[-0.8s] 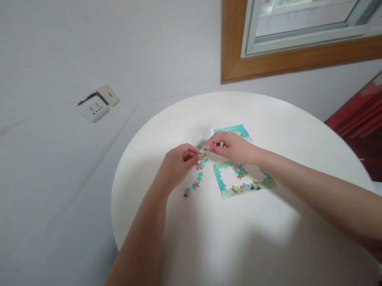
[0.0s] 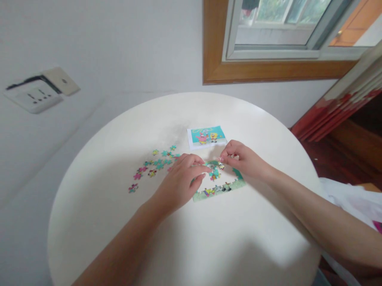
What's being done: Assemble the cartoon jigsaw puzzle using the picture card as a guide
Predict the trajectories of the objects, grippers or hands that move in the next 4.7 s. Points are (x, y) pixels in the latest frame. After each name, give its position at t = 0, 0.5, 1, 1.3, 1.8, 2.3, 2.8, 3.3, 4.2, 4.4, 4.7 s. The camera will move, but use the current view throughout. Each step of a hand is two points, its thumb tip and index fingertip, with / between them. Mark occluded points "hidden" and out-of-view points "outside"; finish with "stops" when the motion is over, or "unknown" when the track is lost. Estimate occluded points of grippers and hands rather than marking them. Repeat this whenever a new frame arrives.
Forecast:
yellow and black puzzle piece: (220, 165) (222, 173) stops
left hand: (201, 174)/(210, 172) (207, 179)/(217, 177) (205, 179)/(216, 178) (204, 179)/(216, 178) (204, 179)/(216, 178) (205, 179)/(217, 176) (172, 152)/(181, 145) (132, 152)/(140, 149) (151, 157)/(152, 152) (150, 158)/(156, 154) (155, 158)/(153, 155)
right hand: (219, 159)/(222, 165) (219, 168)/(222, 170) (219, 169)/(222, 170) (219, 169)/(223, 169) (229, 169)/(224, 169) (225, 174)/(221, 172) (231, 149)/(228, 151) stops

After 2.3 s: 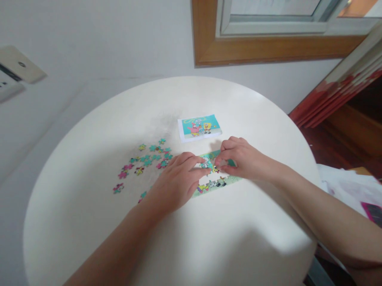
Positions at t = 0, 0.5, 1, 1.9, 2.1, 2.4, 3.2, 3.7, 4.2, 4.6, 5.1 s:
yellow puzzle piece: (142, 147) (142, 147) (142, 147) (142, 147) (144, 151) stops
left hand: (197, 175)/(210, 171) (157, 148)/(168, 139) (113, 149)/(123, 145) (138, 153)/(139, 147) (137, 154)/(144, 149) (142, 154)/(141, 150) (141, 153)/(141, 149) (144, 154)/(144, 151) (144, 156)/(144, 152) (139, 157)/(145, 152) (138, 156)/(145, 152)
right hand: (220, 168)/(216, 167) (226, 141)/(222, 143) (226, 140)/(224, 142) (225, 142)/(223, 144) (225, 142)/(223, 145) (225, 142)/(223, 145) (224, 143)/(223, 145) (223, 144)/(222, 147) (224, 144)/(222, 147) (192, 153)/(181, 154) (169, 151)/(162, 150)

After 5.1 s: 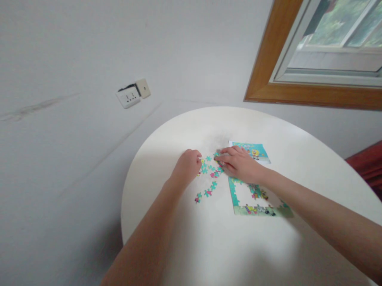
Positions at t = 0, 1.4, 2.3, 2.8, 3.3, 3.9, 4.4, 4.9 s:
yellow puzzle piece: (202, 160) (200, 159) (201, 159) (231, 162) (273, 177) (275, 183) stops
left hand: (196, 160)/(201, 158) (195, 164)/(201, 162) (197, 160)/(199, 159) (233, 164)/(230, 160) (239, 172)/(244, 173) (241, 178)/(249, 182) stops
right hand: (224, 163)/(216, 161) (206, 160)/(202, 161) (206, 156)/(202, 153) (235, 157)/(236, 164) (278, 174)/(276, 182) (279, 180)/(281, 189) stops

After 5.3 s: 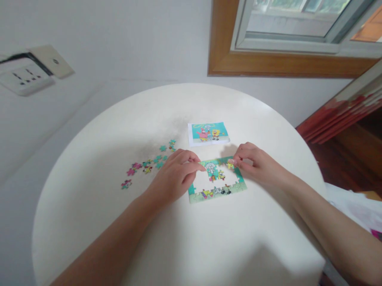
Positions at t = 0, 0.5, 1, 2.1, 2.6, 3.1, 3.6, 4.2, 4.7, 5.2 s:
yellow puzzle piece: (230, 165) (230, 167) (228, 173) stops
left hand: (194, 168)/(204, 171) (194, 168)/(204, 171) (205, 181)/(223, 179) (208, 183)/(223, 179) (208, 184)/(223, 180) (208, 183)/(223, 179) (208, 183)/(222, 179) (210, 184)/(223, 179) (211, 186)/(225, 178) (212, 187)/(225, 177)
right hand: (233, 162)/(236, 170) (233, 163)/(235, 169) (230, 170)/(233, 174) (235, 164)/(233, 167) (233, 174)/(228, 173) (235, 167)/(230, 169) (245, 166)/(243, 167) (244, 170)/(244, 173) stops

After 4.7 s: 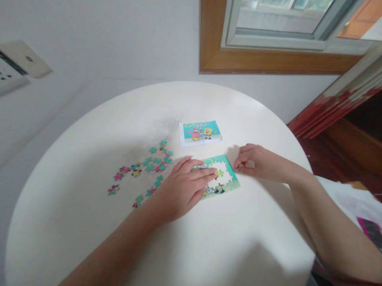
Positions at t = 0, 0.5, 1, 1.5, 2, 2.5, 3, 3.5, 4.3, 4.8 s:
left hand: (204, 187)/(218, 177) (205, 188)/(218, 177) (203, 186)/(216, 176) (129, 146)/(138, 138) (144, 171)/(154, 169) (149, 172)/(152, 175) (141, 164)/(148, 163) (142, 161)/(151, 157) (165, 146)/(161, 143) (161, 146)/(162, 142)
right hand: (237, 170)/(236, 173) (237, 170)/(236, 173) (237, 169)/(236, 173) (235, 165)/(235, 170) (235, 165)/(234, 169) (235, 165)/(234, 169) (234, 166)/(232, 170) (232, 165)/(231, 171) (234, 164)/(230, 169) (236, 162)/(230, 167)

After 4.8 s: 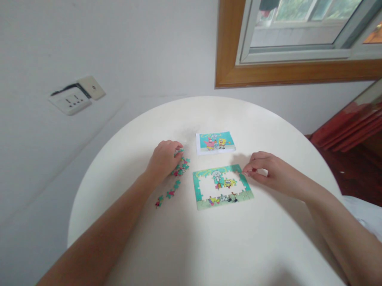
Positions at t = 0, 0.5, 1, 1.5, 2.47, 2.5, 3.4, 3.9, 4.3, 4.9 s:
turquoise and yellow puzzle piece: (180, 152) (180, 152) (180, 152) (180, 152) (180, 152) (180, 152) (183, 155) (187, 151) (222, 171) (239, 179)
left hand: (180, 153)/(181, 149) (181, 149)/(182, 152) (180, 153)/(181, 152) (178, 152)/(181, 151) (179, 155)/(180, 154) (179, 155)/(181, 154) (180, 156)/(183, 155) (183, 152)/(186, 154) (220, 170)/(218, 176) (220, 191)/(233, 185)
right hand: (249, 172)/(244, 176) (250, 172)/(244, 177) (249, 172)/(243, 177) (249, 172)/(244, 177) (199, 153)/(193, 155) (195, 153)/(190, 153) (189, 155)/(188, 154) (192, 152)/(192, 153) (228, 169)/(228, 173) (241, 176)/(244, 183)

